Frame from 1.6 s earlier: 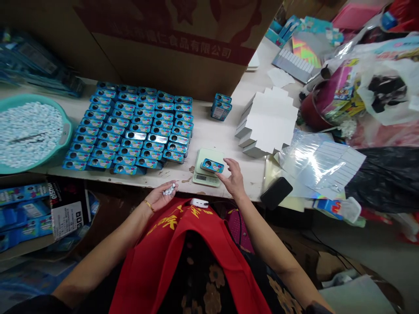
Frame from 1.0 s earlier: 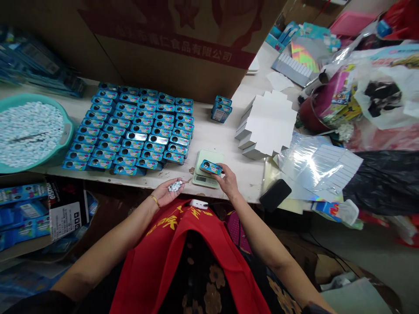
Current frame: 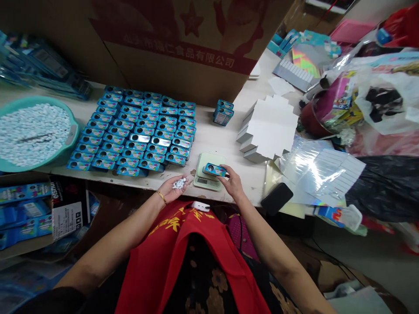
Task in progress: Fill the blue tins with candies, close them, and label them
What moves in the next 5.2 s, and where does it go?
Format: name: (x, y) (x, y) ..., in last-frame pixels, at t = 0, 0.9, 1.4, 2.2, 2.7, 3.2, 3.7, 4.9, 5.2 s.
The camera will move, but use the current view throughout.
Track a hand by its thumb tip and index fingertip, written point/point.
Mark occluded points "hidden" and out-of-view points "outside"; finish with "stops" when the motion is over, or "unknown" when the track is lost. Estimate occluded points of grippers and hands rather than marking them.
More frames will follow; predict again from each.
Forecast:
blue candy tin: (215, 170) (214, 170) (204, 176) (206, 177) (197, 174) (174, 168) stops
blue candy tin: (223, 115) (223, 115) (223, 115) (223, 115) (223, 115) (223, 115) (217, 121) (215, 167) (215, 167)
blue candy tin: (225, 106) (225, 106) (225, 106) (225, 106) (225, 106) (225, 106) (219, 113) (221, 136) (221, 136)
handful of white and blue candies: (179, 183) (171, 191) (187, 181) (190, 177) (172, 183) (156, 191) (153, 197) (184, 190) (177, 196)
left hand: (182, 177)/(185, 175) (175, 188)/(178, 184) (189, 175)/(193, 172) (193, 172)/(195, 171) (175, 176)/(177, 177) (159, 185)/(160, 184) (156, 191)/(157, 189) (187, 184)/(191, 182) (180, 189)/(183, 189)
right hand: (218, 176)/(221, 165) (223, 177)/(229, 164) (210, 180)/(207, 168) (211, 184)/(207, 172) (198, 178)/(198, 168) (205, 138)/(205, 130) (221, 126)/(220, 108) (204, 186)/(202, 174) (210, 194)/(208, 189)

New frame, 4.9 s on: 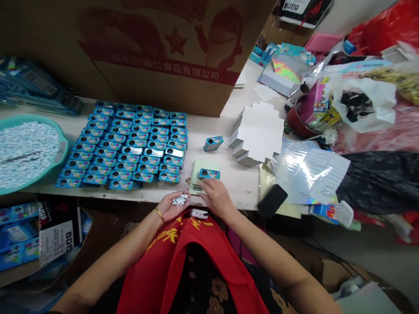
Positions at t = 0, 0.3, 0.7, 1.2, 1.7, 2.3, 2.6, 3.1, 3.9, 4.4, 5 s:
blue candy tin: (209, 174) (209, 174) (209, 174) (204, 177) (202, 180) (210, 176) (212, 175) (211, 179) (211, 179) (183, 192) (170, 186)
handful of white and blue candies: (179, 201) (173, 207) (173, 204) (186, 187) (191, 183) (197, 179) (189, 187) (173, 204) (172, 205) (161, 211) (157, 207)
left hand: (182, 194)/(186, 192) (176, 200)/(178, 199) (176, 200)/(180, 196) (187, 179)/(191, 179) (196, 173)/(202, 175) (198, 171)/(200, 171) (190, 179)/(193, 180) (175, 197)/(178, 194) (175, 199)/(178, 196) (164, 203)/(167, 200) (159, 201)/(160, 198)
right hand: (199, 194)/(196, 183) (206, 203)/(203, 197) (218, 182)/(222, 170) (208, 184)/(201, 174) (198, 194)/(190, 187) (217, 182)/(212, 171) (217, 180)/(218, 173) (231, 183)/(233, 173) (219, 184)/(223, 171) (187, 196)/(185, 186) (214, 144)/(210, 135)

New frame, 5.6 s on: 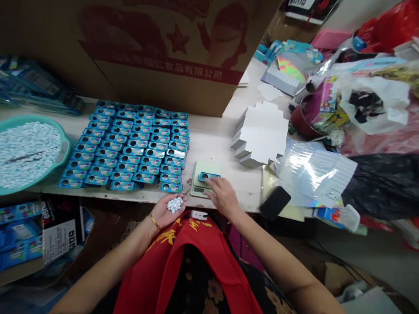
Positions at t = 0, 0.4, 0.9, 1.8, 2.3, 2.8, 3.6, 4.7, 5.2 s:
handful of white and blue candies: (175, 205) (176, 213) (177, 212) (181, 209) (179, 209) (183, 199) (182, 215) (182, 208) (186, 208)
left hand: (178, 196)/(182, 196) (182, 202)/(184, 203) (183, 204)/(184, 203) (186, 199)/(189, 199) (185, 200)/(187, 198) (186, 191)/(192, 188) (188, 206)/(191, 206) (186, 198)/(193, 195) (190, 196)/(196, 196)
right hand: (202, 194)/(201, 181) (184, 213)/(181, 211) (186, 212)/(184, 212) (189, 211)/(185, 207) (188, 211)/(184, 208) (209, 177)/(205, 175) (189, 218)/(187, 212) (214, 183)/(213, 182) (207, 188)/(204, 187)

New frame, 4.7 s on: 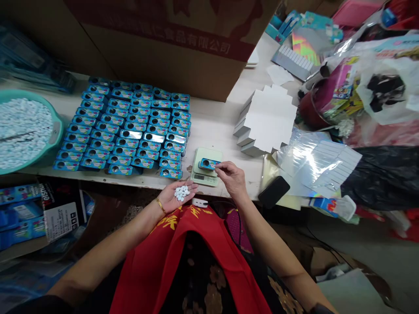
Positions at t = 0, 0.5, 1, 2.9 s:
blue candy tin: (209, 164) (209, 164) (206, 150) hidden
pale green digital scale: (206, 167) (206, 167) (206, 167) (252, 176)
handful of white and blue candies: (181, 193) (185, 194) (159, 191) (169, 198)
left hand: (186, 184)/(193, 181) (190, 182)/(196, 182) (163, 180)/(163, 185) (180, 187)/(174, 193)
right hand: (216, 169)/(215, 168) (209, 173)/(206, 172) (208, 150)/(208, 141) (246, 173)/(263, 163)

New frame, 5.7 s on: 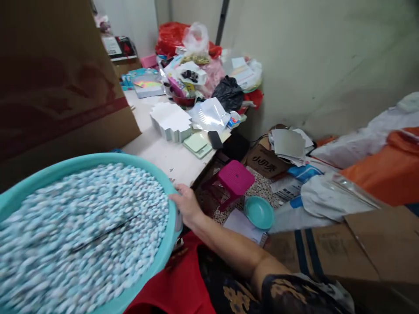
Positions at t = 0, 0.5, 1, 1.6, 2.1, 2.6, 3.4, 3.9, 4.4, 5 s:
teal basin of candies: (79, 240) (244, 175) (242, 174) stops
steel bowl of blue caps: hidden hidden hidden hidden hidden hidden hidden hidden (204, 180) (227, 198)
right hand: (170, 197)/(170, 191) (270, 167)/(267, 168) (260, 169)/(259, 170) (213, 139)/(218, 132) (211, 142)/(216, 135) (212, 139)/(212, 129) (205, 181)/(204, 181) unknown

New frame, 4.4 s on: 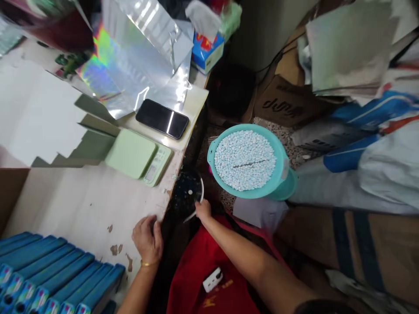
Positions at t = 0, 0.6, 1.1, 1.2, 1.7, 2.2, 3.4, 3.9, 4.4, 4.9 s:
steel bowl of blue caps: (185, 195) (220, 270) (110, 251) (75, 245) (93, 238) stops
handful of blue metal caps: hidden hidden hidden hidden (92, 225) outside outside outside outside outside
left hand: (157, 224)/(155, 218) outside outside outside outside outside outside outside outside outside
right hand: (196, 201)/(194, 204) (255, 310)/outside unknown

